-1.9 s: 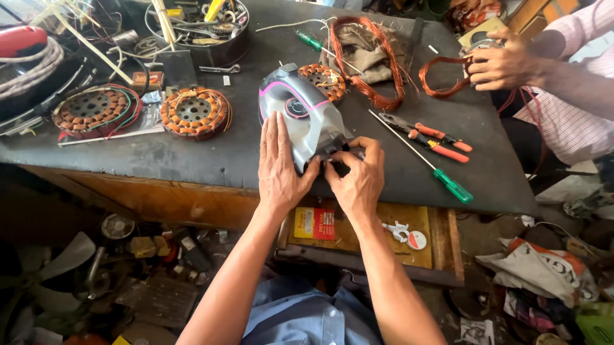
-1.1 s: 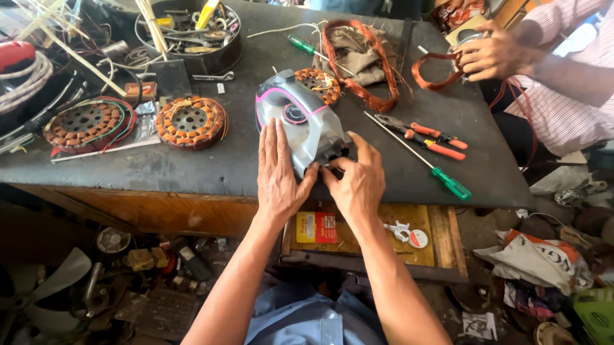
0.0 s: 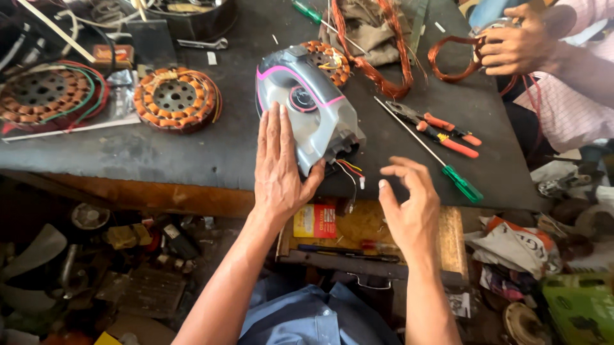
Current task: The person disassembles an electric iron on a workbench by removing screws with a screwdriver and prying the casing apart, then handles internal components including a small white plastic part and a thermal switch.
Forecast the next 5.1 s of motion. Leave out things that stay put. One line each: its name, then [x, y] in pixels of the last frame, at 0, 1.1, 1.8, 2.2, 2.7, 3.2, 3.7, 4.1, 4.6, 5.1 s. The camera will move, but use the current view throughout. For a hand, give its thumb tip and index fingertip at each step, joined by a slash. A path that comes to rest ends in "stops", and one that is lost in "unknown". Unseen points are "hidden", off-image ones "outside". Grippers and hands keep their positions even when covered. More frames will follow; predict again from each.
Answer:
left hand: [319, 160]/[279, 108] [320, 166]/[275, 109] [307, 187]/[260, 131] outside/[317, 315] outside outside outside outside outside [278, 340]/outside
right hand: [382, 184]/[385, 174] [370, 172]/[380, 152] [389, 193]/[394, 171] [368, 230]/[364, 211] [348, 330]/[335, 322] outside outside outside outside outside

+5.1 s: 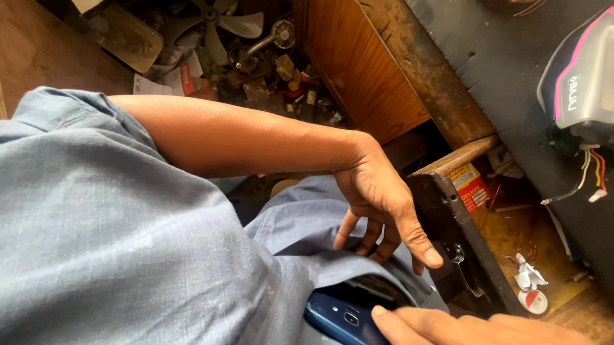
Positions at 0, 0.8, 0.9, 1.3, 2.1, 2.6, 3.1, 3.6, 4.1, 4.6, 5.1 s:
small folded paper packet: hidden hidden hidden hidden hidden hidden hidden [467, 285] [417, 193] [383, 197] [375, 179]
left hand: [453, 240]/[415, 271] [471, 229]/[421, 285] [478, 232]/[424, 288] [468, 233]/[427, 284] [422, 258]/[402, 285] [408, 260]/[401, 283] [397, 257]/[395, 281] [416, 255]/[437, 257] [407, 200]/[420, 205] [374, 195]/[374, 206] [373, 183]/[376, 186]
right hand: outside/[375, 316] [408, 338]/[424, 337] outside/[425, 338] [410, 337]/[427, 332] [402, 264]/[409, 248] [390, 291]/[393, 269] [391, 314]/[386, 297] outside/[515, 338] [416, 205]/[419, 185] [396, 198]/[389, 191] [385, 182]/[388, 171]

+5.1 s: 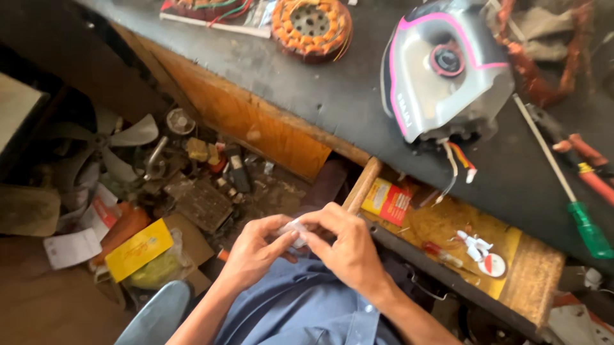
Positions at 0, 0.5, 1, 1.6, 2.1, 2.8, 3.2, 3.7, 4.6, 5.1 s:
left hand: [298, 235]/[304, 232] [287, 239]/[295, 231] [281, 242]/[286, 235] [280, 240]/[284, 236] [273, 235]/[279, 227] [279, 234]/[290, 231] [280, 228]/[289, 223] [280, 227]/[288, 222] [277, 224]/[287, 218] [285, 226]/[293, 214]
right hand: [304, 234]/[301, 221] [312, 240]/[310, 226] [319, 240]/[316, 217] [317, 242]/[328, 236] [321, 238]/[320, 225] [321, 246]/[315, 239] [314, 242]/[315, 230] [318, 239]/[314, 227] [312, 232]/[314, 221] [314, 228]/[319, 227]

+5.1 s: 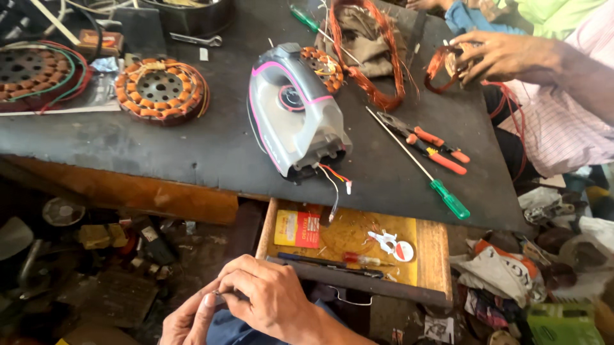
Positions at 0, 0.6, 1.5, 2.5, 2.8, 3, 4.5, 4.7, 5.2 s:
small white plastic part: [386, 241] [386, 241] [386, 241] [408, 235] [391, 213] [370, 191] [332, 137] [331, 135] [335, 140]
small folded paper packet: [219, 299] [212, 302] [211, 320] [220, 309] [219, 303] [219, 302] [216, 302] [218, 303] [226, 301]
left hand: [209, 298]/[216, 281] [218, 315]/[218, 285] [230, 324]/[225, 288] [241, 310]/[237, 283] [236, 306]/[235, 278] [237, 304]/[236, 275] [235, 304]/[234, 277] [235, 305]/[235, 281] [244, 300]/[239, 283]
right hand: [224, 295]/[228, 292] [238, 296]/[228, 293] [325, 261]/[322, 251] [406, 253]/[418, 227] [384, 234]/[401, 205] [360, 212]/[386, 187] [313, 145]/[343, 126] [313, 144]/[343, 123] [319, 150]/[348, 129]

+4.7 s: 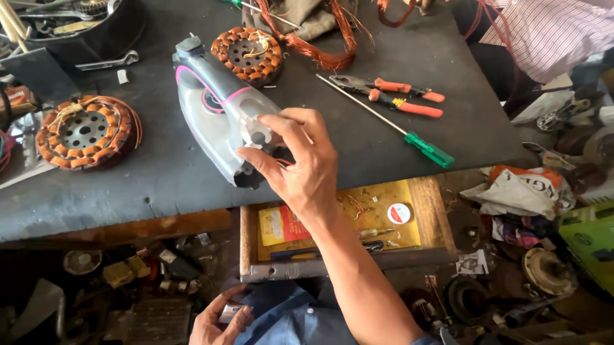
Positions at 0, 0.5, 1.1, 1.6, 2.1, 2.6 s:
small white plastic part: [256, 134] [265, 137] [270, 140] [268, 155] [257, 155] [279, 148]
small folded paper packet: [231, 313] [239, 309] stops
right hand: [239, 150]/[262, 117] [247, 155]/[271, 122] [273, 157]/[275, 123] [287, 151]/[272, 134] [261, 161]/[268, 139] [276, 152]/[290, 134]

